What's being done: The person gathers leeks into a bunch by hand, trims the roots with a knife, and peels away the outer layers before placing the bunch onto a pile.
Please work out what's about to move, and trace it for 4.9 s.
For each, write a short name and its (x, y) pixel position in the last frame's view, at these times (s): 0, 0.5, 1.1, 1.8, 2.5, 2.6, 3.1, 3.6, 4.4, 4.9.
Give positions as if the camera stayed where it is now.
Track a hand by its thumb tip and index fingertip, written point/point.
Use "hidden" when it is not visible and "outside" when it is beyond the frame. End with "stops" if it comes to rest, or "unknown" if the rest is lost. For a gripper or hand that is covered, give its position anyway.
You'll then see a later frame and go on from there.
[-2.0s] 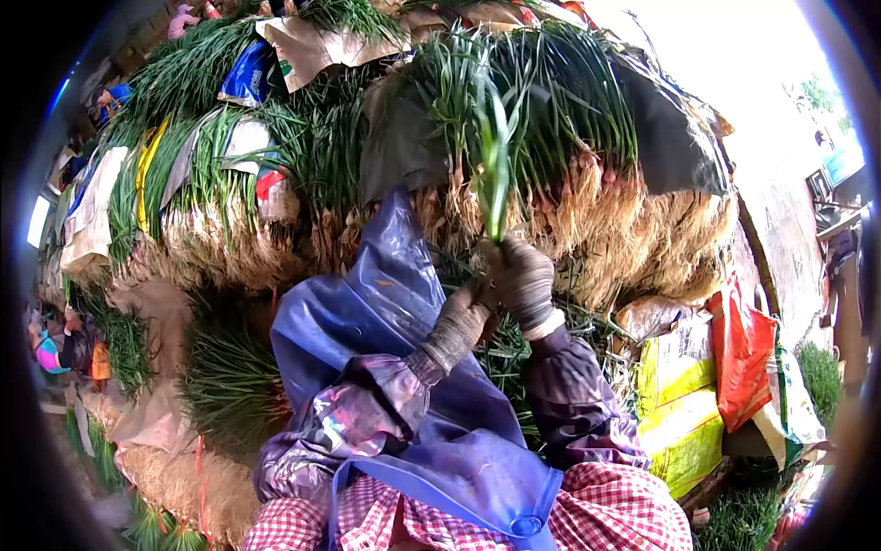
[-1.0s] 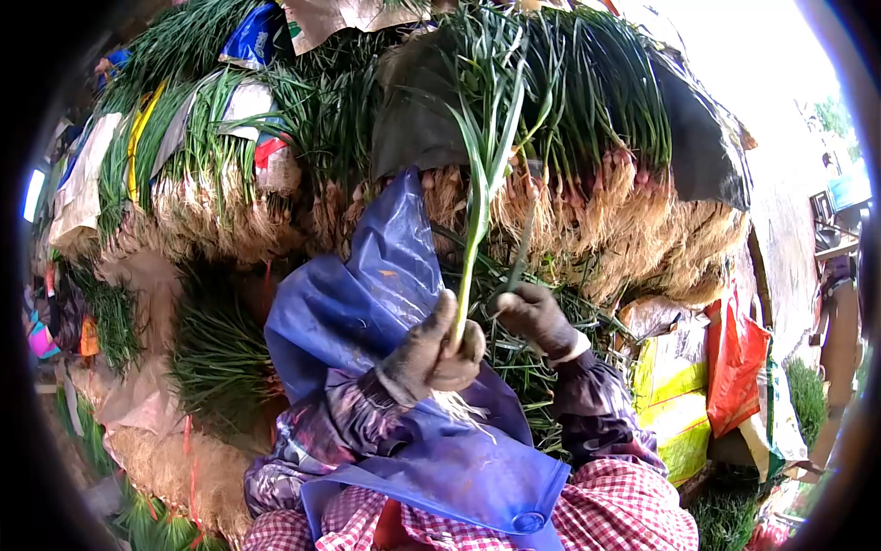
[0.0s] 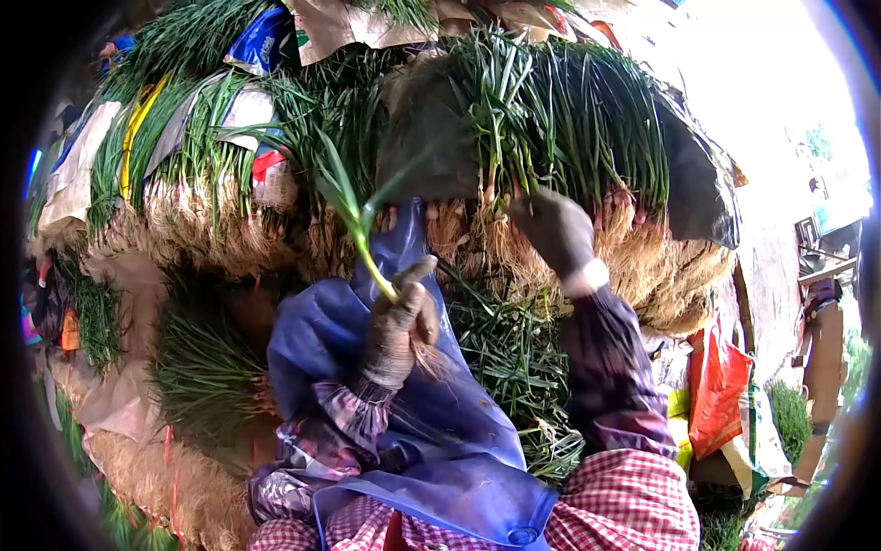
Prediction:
bunch of green leeks: (362, 241) (414, 242) (434, 270) (420, 285) (406, 272) (399, 269) (427, 264) (417, 275) (427, 280) (375, 267)
left hand: (419, 288)/(433, 269) (470, 297)/(478, 296) (466, 312)/(467, 314) (446, 342)/(460, 346) (426, 340)/(440, 359) (423, 339)/(436, 359) (465, 295)/(472, 297) (424, 328)/(450, 339) (447, 343)/(458, 347) (388, 343)/(418, 337)
right hand: (509, 216)/(526, 219) (472, 248)/(480, 250) (462, 285)/(460, 286) (506, 333)/(510, 311) (475, 303)/(486, 297) (481, 310)/(494, 302) (464, 332)/(479, 327) (489, 327)/(494, 313) (457, 266)/(465, 272) (507, 338)/(507, 341)

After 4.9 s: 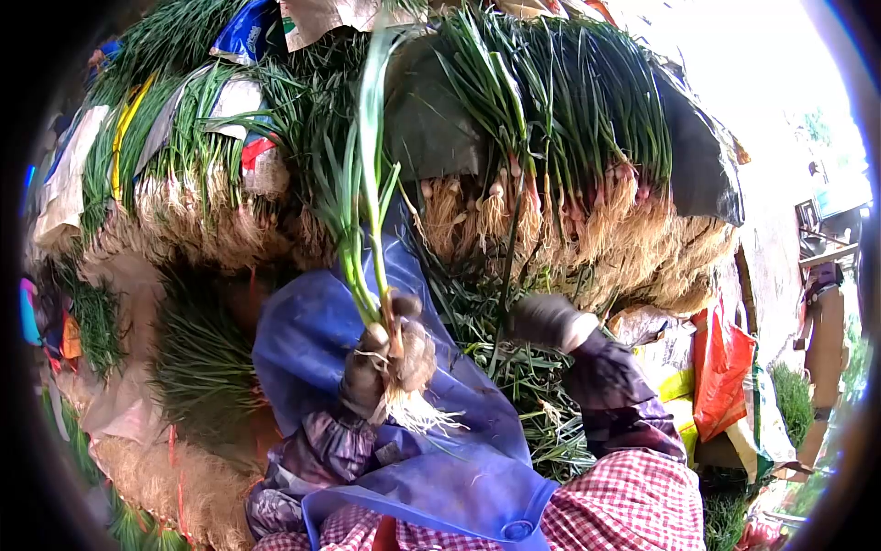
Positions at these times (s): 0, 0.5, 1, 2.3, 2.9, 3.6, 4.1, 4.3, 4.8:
bunch of green leeks: (363, 248) (409, 245) (390, 260) (413, 263) (381, 277) (369, 247) (402, 256) (407, 268) (396, 277)
left hand: (380, 329)/(412, 321) (462, 286)/(465, 283) (436, 311)/(444, 306) (434, 318)/(457, 319) (428, 359)/(432, 360) (421, 317)/(418, 312) (450, 312)/(451, 310) (450, 323)/(463, 316) (442, 336)/(444, 324)
right hand: (508, 319)/(508, 323) (461, 268)/(464, 254) (551, 256)/(545, 261) (498, 239)/(453, 232) (493, 277)/(487, 279) (510, 198)/(530, 195) (451, 266)/(460, 266) (447, 245)/(439, 253) (481, 254)/(482, 241)

